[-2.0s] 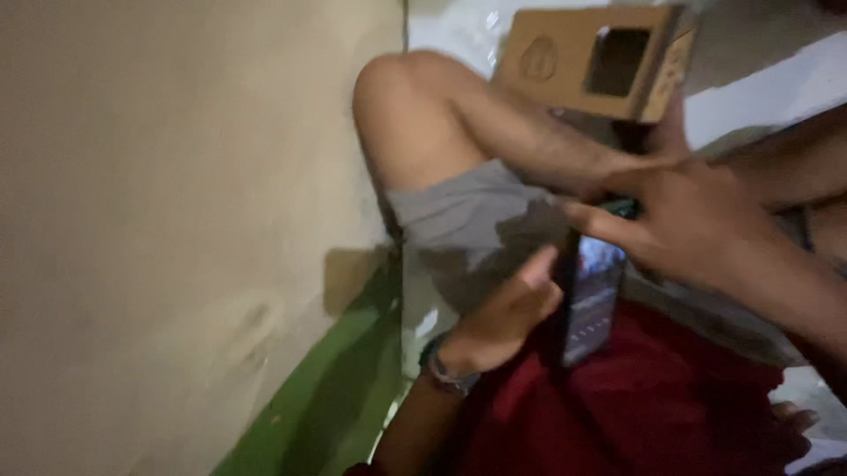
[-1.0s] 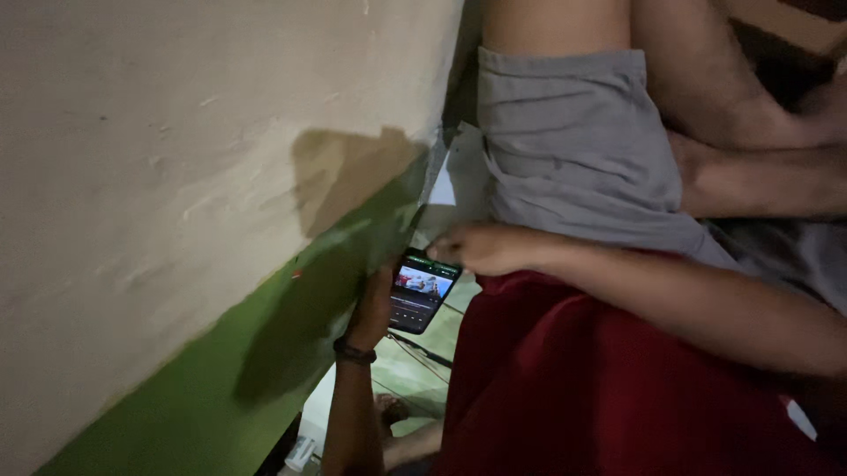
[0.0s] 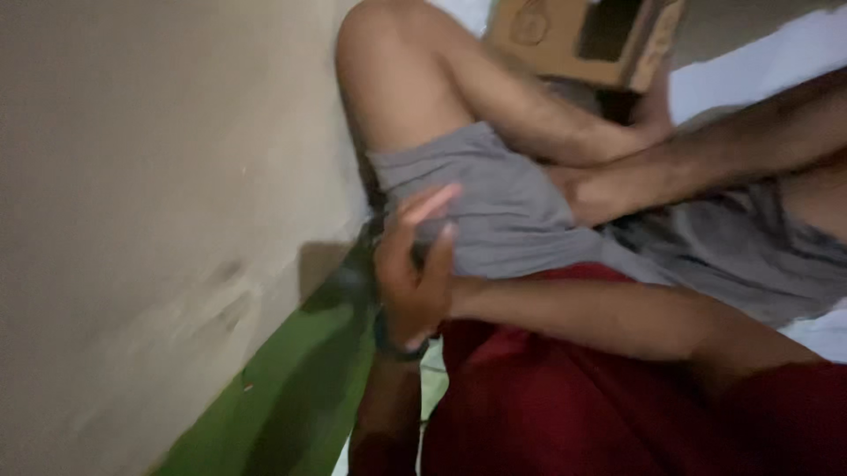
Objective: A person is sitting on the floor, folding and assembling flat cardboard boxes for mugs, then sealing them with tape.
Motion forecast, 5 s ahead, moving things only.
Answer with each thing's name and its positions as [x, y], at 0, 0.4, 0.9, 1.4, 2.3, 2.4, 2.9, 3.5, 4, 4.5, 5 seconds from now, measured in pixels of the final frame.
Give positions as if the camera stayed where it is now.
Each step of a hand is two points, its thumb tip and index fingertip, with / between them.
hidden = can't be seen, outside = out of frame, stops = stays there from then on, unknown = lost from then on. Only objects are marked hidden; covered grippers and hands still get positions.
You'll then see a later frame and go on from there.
black smartphone: [429, 287] [432, 303] [436, 324] stops
brown cardboard mug box with window: [585, 40] [561, 61] [618, 9] [621, 2] outside outside outside outside outside outside outside
strip of clear tape: hidden hidden hidden hidden hidden hidden hidden outside outside outside [693, 29]
left hand: [452, 238]/[451, 200] [629, 60]/[607, 50] [650, 55]/[639, 23] [637, 65]/[635, 31] [605, 41]/[604, 9] [586, 27]/outside [587, 19]/[576, 0] [580, 23]/outside [573, 9]/outside outside [605, 32]/[596, 8]
right hand: [432, 263]/[435, 220] [568, 218]/[536, 224] [671, 35]/[666, 10] [668, 50]/[652, 28] outside outside outside outside outside outside [700, 41]/[700, 15]

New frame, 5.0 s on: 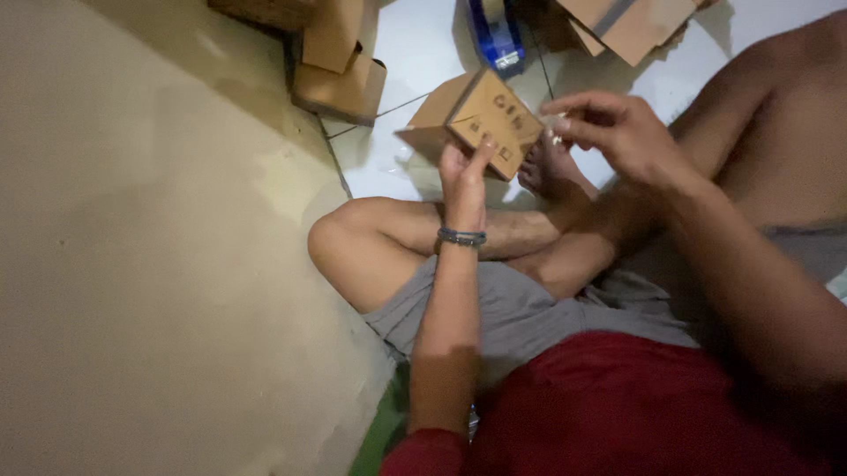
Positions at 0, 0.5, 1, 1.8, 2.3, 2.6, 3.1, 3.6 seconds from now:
brown cardboard mug box with window: [472, 123] [486, 130] [495, 128] [491, 137] [463, 166] [433, 164] [436, 180] [437, 173]
strip of clear tape: [549, 126] [542, 124] [545, 127] [526, 130] [494, 166] [477, 179] [485, 189] hidden
left hand: [494, 146]/[481, 130] [506, 156]/[500, 152] [511, 155]/[504, 163] [500, 152]/[491, 143] [484, 179]/[465, 168] [468, 184]/[448, 177] [472, 193]/[450, 185] [484, 175]/[467, 165]
right hand: [558, 132]/[550, 114] [540, 143]/[545, 114] [542, 135]/[555, 124] [535, 139]/[548, 124] [500, 179]/[505, 168] [481, 192]/[488, 177] [481, 194]/[488, 185] [487, 182]/[493, 176]

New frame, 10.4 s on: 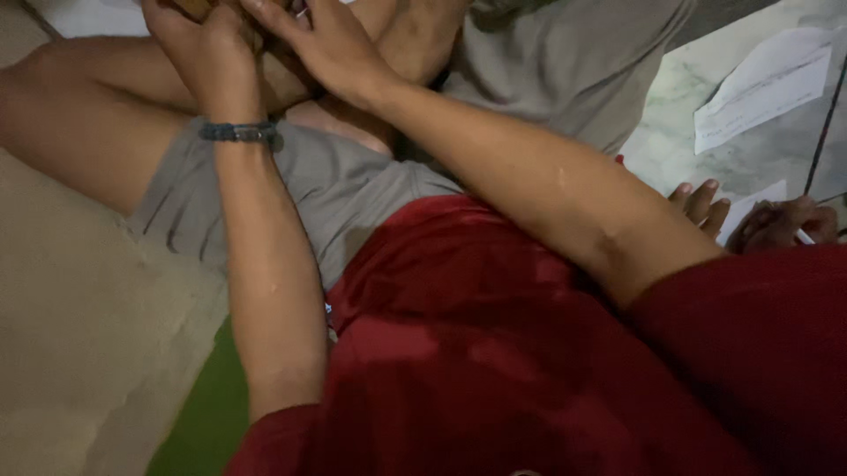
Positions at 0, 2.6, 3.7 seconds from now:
brown cardboard mug box with window: [205, 7] hidden [504, 79]
left hand: [222, 19]/outside [225, 7]/[214, 41] [498, 172]/[509, 159]
right hand: [250, 4]/[263, 11] [296, 25]/[303, 42] [560, 124]/[582, 89]

